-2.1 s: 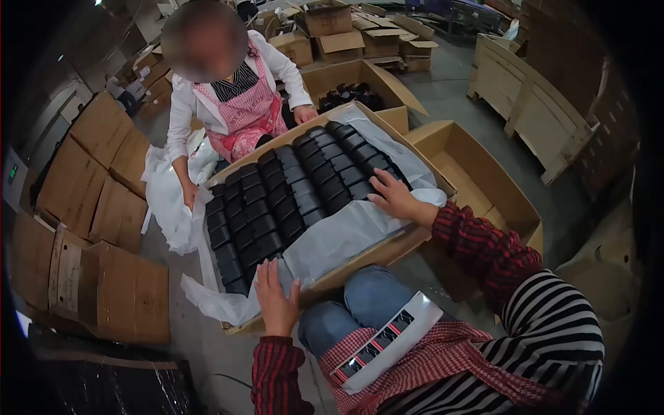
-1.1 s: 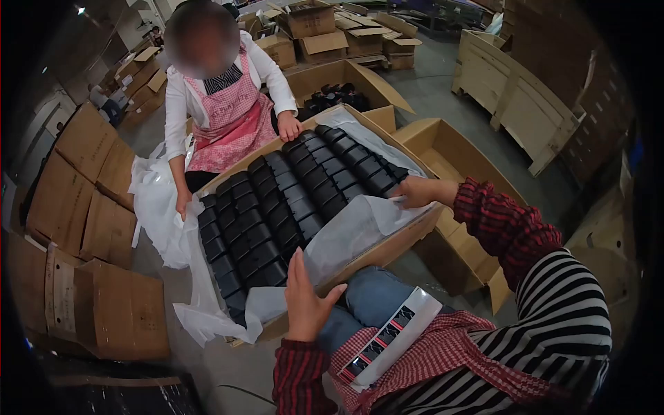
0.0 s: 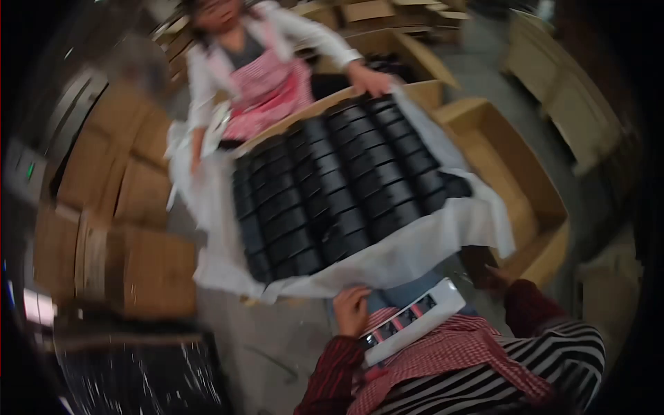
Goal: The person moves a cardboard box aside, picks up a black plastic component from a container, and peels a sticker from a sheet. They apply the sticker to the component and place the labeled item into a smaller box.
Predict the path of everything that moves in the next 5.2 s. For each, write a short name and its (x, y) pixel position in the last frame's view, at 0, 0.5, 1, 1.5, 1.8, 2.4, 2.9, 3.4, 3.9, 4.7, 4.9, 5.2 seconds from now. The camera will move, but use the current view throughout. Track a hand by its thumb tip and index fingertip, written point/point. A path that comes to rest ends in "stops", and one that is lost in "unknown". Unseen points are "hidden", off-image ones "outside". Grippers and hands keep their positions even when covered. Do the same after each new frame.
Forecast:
empty open cardboard box: (503, 187) (507, 190) (558, 194) (621, 225) (621, 244) (627, 259) (616, 320) outside (176, 381) (204, 360) (198, 333) (256, 344)
left hand: (363, 296)/(367, 293) (362, 295)/(367, 292) (401, 278)/(405, 272) (516, 261)/(507, 260) (520, 290)/(518, 294) (596, 337)/(613, 268) (532, 382)/(529, 356) unknown
right hand: (485, 266)/(483, 276) (503, 263)/(495, 265) (567, 274)/(565, 272) unknown

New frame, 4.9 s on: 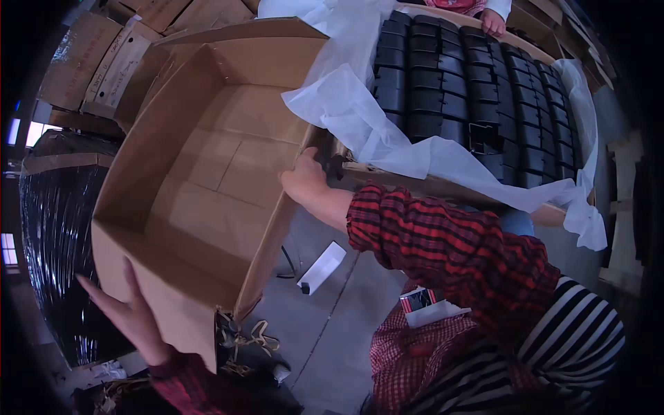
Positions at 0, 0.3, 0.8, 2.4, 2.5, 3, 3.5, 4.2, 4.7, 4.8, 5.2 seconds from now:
empty open cardboard box: (213, 182) (276, 225) stops
white sheet of black-and-red stickers: (322, 268) (322, 268) (322, 268) (327, 351) (328, 351) (325, 361) (320, 367) (324, 367) (327, 367) (327, 367) (319, 341)
white sheet of black-and-red stickers: (434, 305) (434, 305) (434, 305) (434, 305) (434, 305) (434, 305) (434, 305) (434, 305) (434, 305) (434, 305) (409, 335)
left hand: (119, 266)/(79, 276) (279, 224)/(271, 220) (355, 300)/(342, 297) (336, 339)/(333, 342) (329, 343)/(333, 345) (329, 346)/(331, 350) (322, 348)/(323, 351) (323, 348)/(323, 351) (330, 347)/(330, 350) (331, 346)/(331, 349) (314, 345)/(314, 345)
right hand: (287, 172)/(307, 151) (294, 194)/(294, 192) (502, 225)/(494, 227) (424, 293)/(399, 280) (430, 292)/(401, 276) (417, 292)/(385, 279) (422, 293)/(402, 283) (396, 292)/(392, 276) (389, 290)/(388, 272) (412, 295)/(394, 280) (433, 323)/(420, 308)

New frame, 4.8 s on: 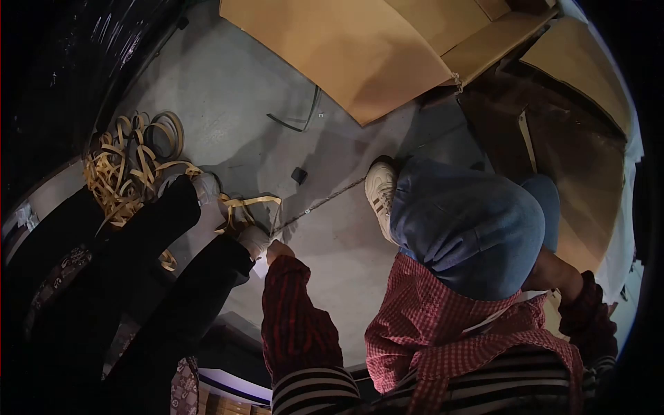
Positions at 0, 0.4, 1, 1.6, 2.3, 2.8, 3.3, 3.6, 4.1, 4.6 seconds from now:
white foam liner sheet: (631, 192) (631, 192) (631, 192) (631, 192) (631, 192) (582, 287) (615, 317) (605, 255) (598, 260) (598, 260)
white sheet of black-and-red stickers: (261, 266) (274, 232) (566, 318) (505, 299) stops
white sheet of black-and-red stickers: (500, 313) (476, 332) (531, 362) (544, 335) hidden hidden hidden hidden hidden hidden
black plastic component: hidden hidden (604, 244) (604, 244) (604, 244) (604, 244) (604, 244) (607, 219) hidden (594, 356)
left hand: (281, 244)/(278, 246) (276, 247)/(273, 246) (566, 404)/(591, 369) (528, 333)/(528, 313) (537, 318)/(559, 295) (600, 308)/(608, 286) (603, 306)/(600, 288) (620, 249)/(626, 227) unknown
right hand: (510, 293)/(501, 261) (511, 334)/(511, 313) (544, 353)/(564, 330) (548, 325)/(557, 314) (556, 349)/(571, 342) (560, 328)/(561, 325) unknown

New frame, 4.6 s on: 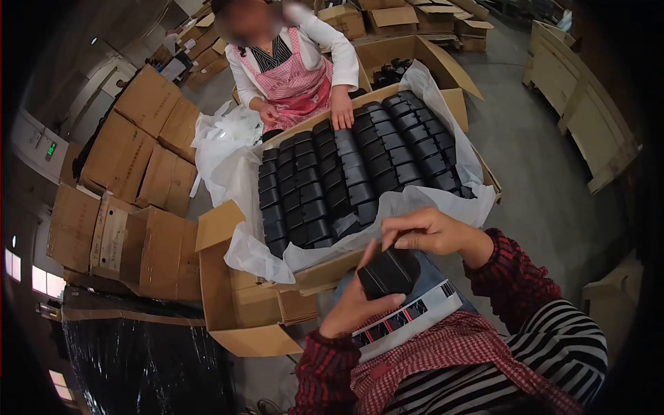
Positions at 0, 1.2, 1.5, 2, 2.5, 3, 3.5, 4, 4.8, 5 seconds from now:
white sheet of black-and-red stickers: (407, 320) (401, 326) (400, 324) (400, 324) (404, 324) (412, 316) (410, 313) (427, 318) (419, 322) (420, 316)
black plastic component: (389, 274) (346, 304) (360, 303) (338, 322) (358, 299) (406, 289) (394, 290) (402, 306) (398, 313) (396, 319)
left hand: (394, 284)/(374, 243) (344, 303)/(336, 295) (362, 312)/(359, 298) (335, 336)/(334, 325) (358, 309)/(357, 297) (418, 304)/(413, 299) (406, 304)/(399, 300) (415, 306)/(410, 303) (414, 308)/(408, 308) (405, 314)/(403, 315)
right hand: (399, 246)/(378, 234) (434, 289)/(431, 272) (429, 321)/(419, 297) (435, 320)/(426, 293) (438, 307)/(431, 291) (433, 305)/(428, 291) (428, 296)/(419, 285) (433, 298)/(428, 288) (429, 296)/(425, 292) (437, 297)/(434, 295)

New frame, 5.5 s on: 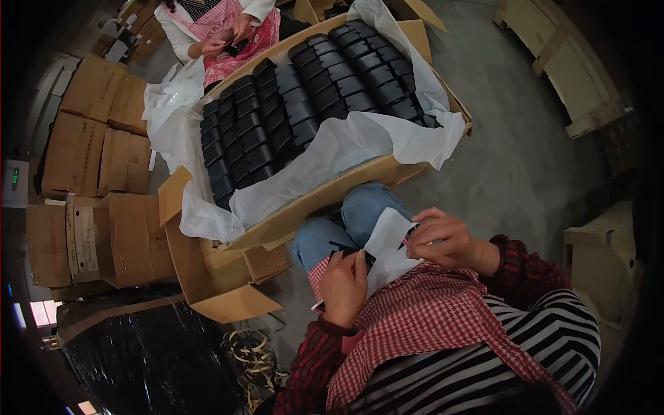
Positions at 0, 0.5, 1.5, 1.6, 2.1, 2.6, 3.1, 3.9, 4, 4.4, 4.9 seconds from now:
white sheet of black-and-red stickers: (384, 254) (342, 275) stops
black plastic component: (353, 257) (344, 249) (339, 252) (340, 252) (341, 250) (341, 251) (342, 252) (336, 252) (334, 252) (338, 251) (344, 248)
black-and-red sticker: (411, 236) (337, 249) (325, 259) (326, 259) (327, 255) (327, 254) (327, 255) (325, 256) (323, 256) (326, 254) (329, 248)
left hand: (360, 255)/(359, 257) (346, 265)/(297, 234) (341, 268)/(300, 241) (341, 268)/(300, 241) (342, 265)/(303, 239) (343, 264)/(304, 239) (343, 267)/(305, 240) (319, 262)/(301, 241) (317, 264)/(300, 241) (322, 261)/(303, 241) (324, 257)/(306, 233)
right hand: (415, 256)/(412, 256) (355, 237)/(348, 225) (341, 248)/(337, 244) (342, 248)/(337, 244) (343, 244)/(339, 242) (343, 244)/(340, 240) (341, 246)/(339, 242) (336, 244)/(328, 225) (333, 245)/(324, 224) (334, 242)/(324, 216) (335, 226)/(336, 200)

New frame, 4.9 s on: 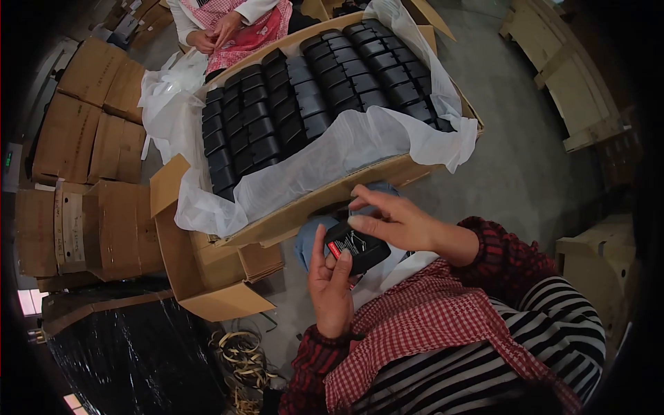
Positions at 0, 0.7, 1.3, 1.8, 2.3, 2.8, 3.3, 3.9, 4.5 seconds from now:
white foam liner sheet: (337, 142) (337, 142) (337, 142) (348, 192) (339, 175) stops
white sheet of black-and-red stickers: (377, 277) (377, 277) (377, 277) (377, 277) (377, 277) (377, 277) (377, 277) (367, 270) (389, 271)
black plastic component: (356, 247) (355, 242) (194, 269) (193, 251) stops
black plastic component: (295, 144) (295, 144) (295, 144) (295, 144) (307, 178) (297, 175) (349, 230) (295, 262) (360, 249)
black-and-red sticker: (348, 246) (339, 249) (190, 271) hidden hidden hidden hidden hidden hidden
left hand: (343, 255)/(321, 230) (352, 267)/(314, 231) (190, 288)/(192, 288) (261, 213)/(240, 191) (348, 239)/(339, 226) (272, 243)/(278, 227) (356, 247)/(320, 200) (294, 268)/(297, 256) (373, 266)/(368, 259)
right hand: (358, 223)/(355, 197) (343, 229)/(335, 219) (367, 200)/(362, 195) (398, 201)/(385, 201) (317, 174)/(301, 164) (330, 178)/(285, 158) (364, 237)/(324, 198) (387, 262)/(369, 236) (394, 260)/(383, 248)

